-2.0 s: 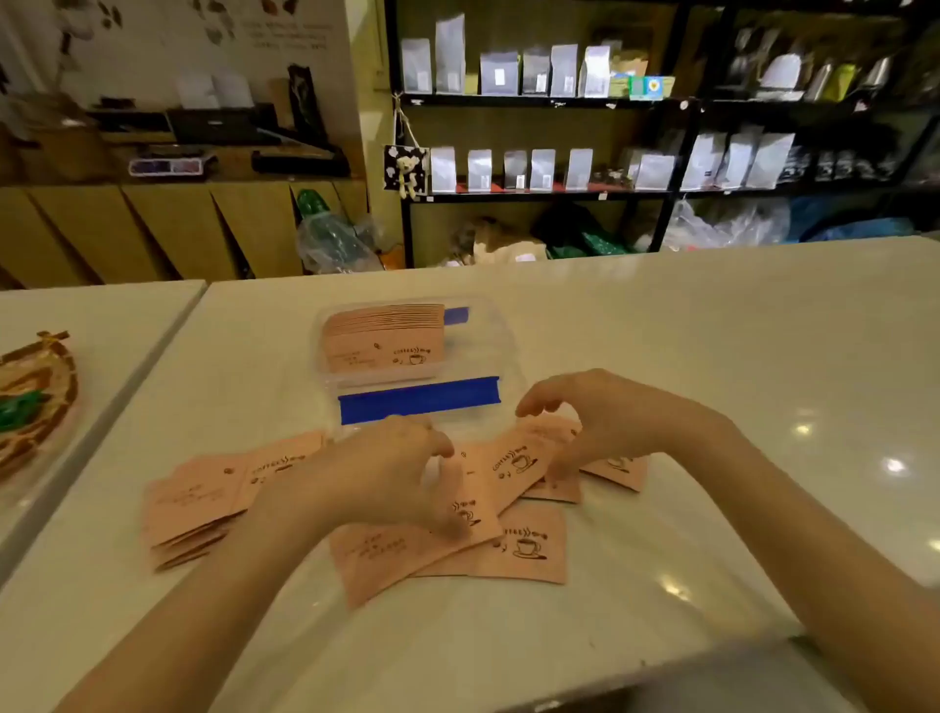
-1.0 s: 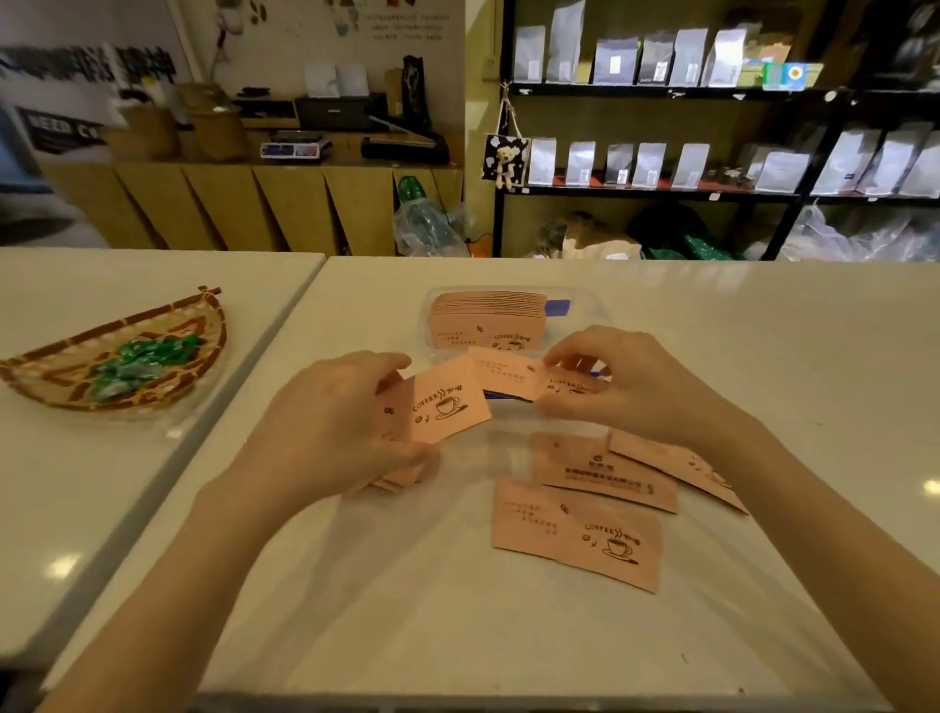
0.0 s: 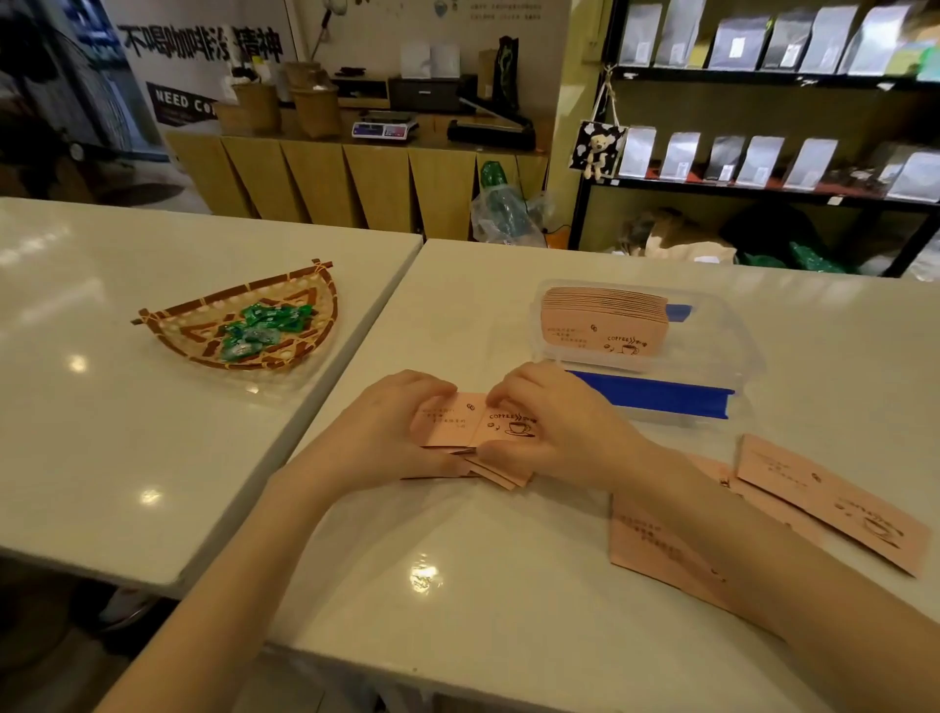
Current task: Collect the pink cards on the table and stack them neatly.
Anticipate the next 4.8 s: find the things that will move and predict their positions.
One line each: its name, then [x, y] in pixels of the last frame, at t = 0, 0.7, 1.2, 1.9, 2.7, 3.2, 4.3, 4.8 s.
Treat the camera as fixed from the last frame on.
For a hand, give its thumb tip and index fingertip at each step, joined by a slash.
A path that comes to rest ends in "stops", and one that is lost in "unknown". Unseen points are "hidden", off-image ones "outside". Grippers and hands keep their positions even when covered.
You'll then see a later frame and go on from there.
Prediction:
pink coffee card: [680, 559] [680, 559] [685, 559] [618, 466] [442, 433] hidden hidden hidden
pink coffee card: [831, 503] [831, 503] [828, 494] [716, 397] [473, 405] [506, 424] [485, 417] hidden
pink card with company text: [730, 487] [730, 487] [730, 487] [730, 487] [730, 487] [730, 487] [738, 486] [635, 405]
left hand: [480, 467]/[465, 382] [745, 560]/[748, 472] [764, 623]/[763, 521] [679, 525]/[668, 437] [479, 469]/[433, 342] [566, 476]/[551, 396] [739, 509]/[731, 427] [630, 432]/[624, 349]
right hand: [471, 445]/[473, 397] [766, 448]/[760, 431] [817, 524]/[823, 473] [705, 414]/[697, 364] [471, 435]/[479, 385] [544, 445]/[542, 379] [779, 527]/[758, 452] [670, 437]/[649, 376]

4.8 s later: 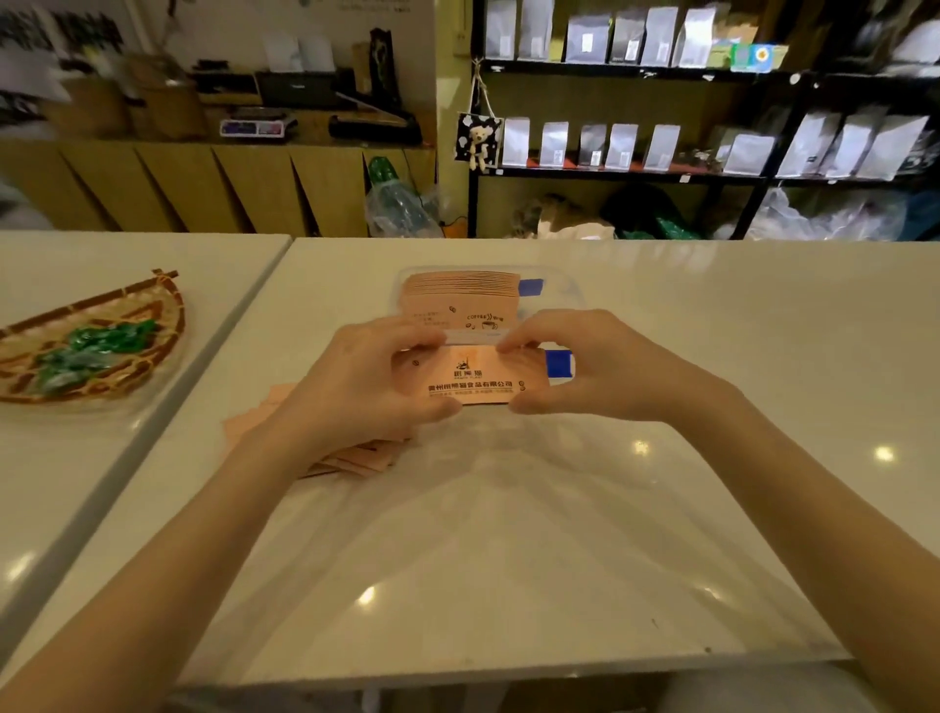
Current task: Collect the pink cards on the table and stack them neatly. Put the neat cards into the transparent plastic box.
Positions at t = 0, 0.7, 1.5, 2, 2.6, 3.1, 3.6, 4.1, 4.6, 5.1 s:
pink card with company text: [472, 375] [321, 412] [326, 416] [330, 418] [341, 428] hidden hidden hidden hidden hidden
stack of pink cards: [320, 438] [320, 438] [320, 438] [324, 435] [336, 429] [486, 423] [509, 428] [506, 431] stops
left hand: [465, 401]/[457, 324] [311, 437]/[298, 369] [229, 402]/[236, 445] [277, 418]/[251, 467] [296, 432]/[290, 443] [450, 454]/[427, 387] [477, 457]/[476, 389] [486, 466]/[469, 400] [485, 461]/[478, 392] [488, 452]/[474, 389]
right hand: [500, 400]/[482, 346] [346, 435]/[338, 389] [430, 364]/[421, 428] [386, 405]/[388, 437] [376, 430]/[377, 427] [523, 471]/[513, 384] [540, 475]/[547, 380] [523, 485]/[544, 385] [525, 458]/[534, 378] [531, 455]/[526, 394]

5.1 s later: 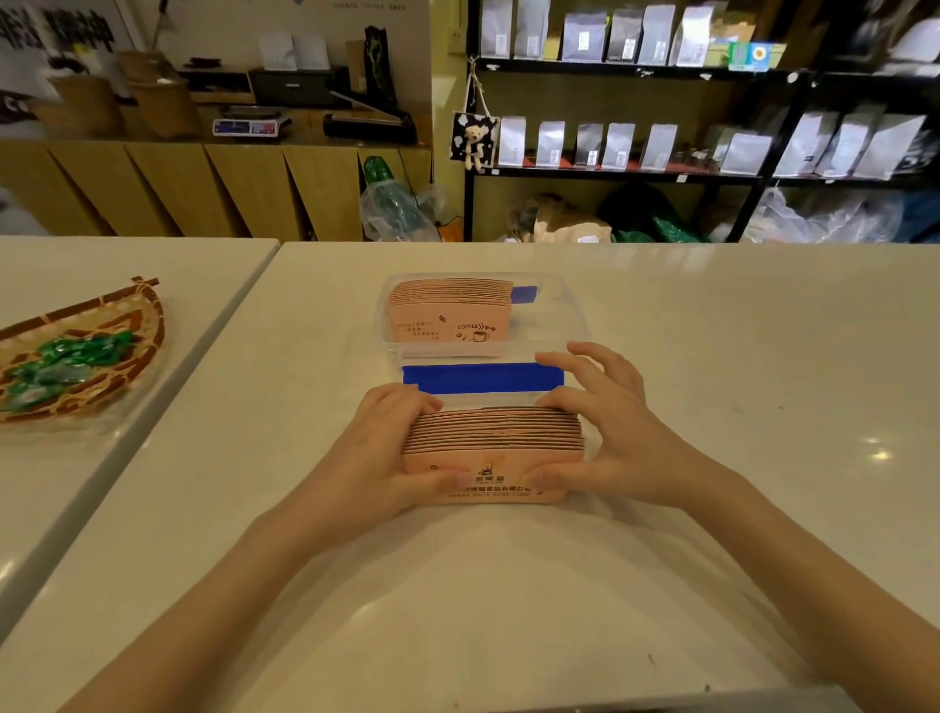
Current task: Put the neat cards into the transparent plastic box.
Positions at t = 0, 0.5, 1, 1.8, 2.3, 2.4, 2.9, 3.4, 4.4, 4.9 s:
stack of pink cards: [491, 454] [488, 444] [479, 373] [453, 323] stops
left hand: [476, 478]/[463, 407] [478, 485]/[460, 398] [455, 398]/[450, 346] [431, 337]/[422, 303] [426, 343]/[410, 319] [423, 343]/[406, 314] [420, 335]/[403, 296] [417, 336]/[399, 300] [425, 335]/[408, 286] [426, 336]/[410, 294]
right hand: [523, 477]/[518, 411] [526, 469]/[519, 400] [524, 401]/[522, 349] [484, 334]/[484, 302] [483, 340]/[487, 312] [486, 339]/[490, 314] [475, 332]/[507, 307] [483, 336]/[519, 328] [508, 318]/[498, 319] [515, 310]/[513, 325]

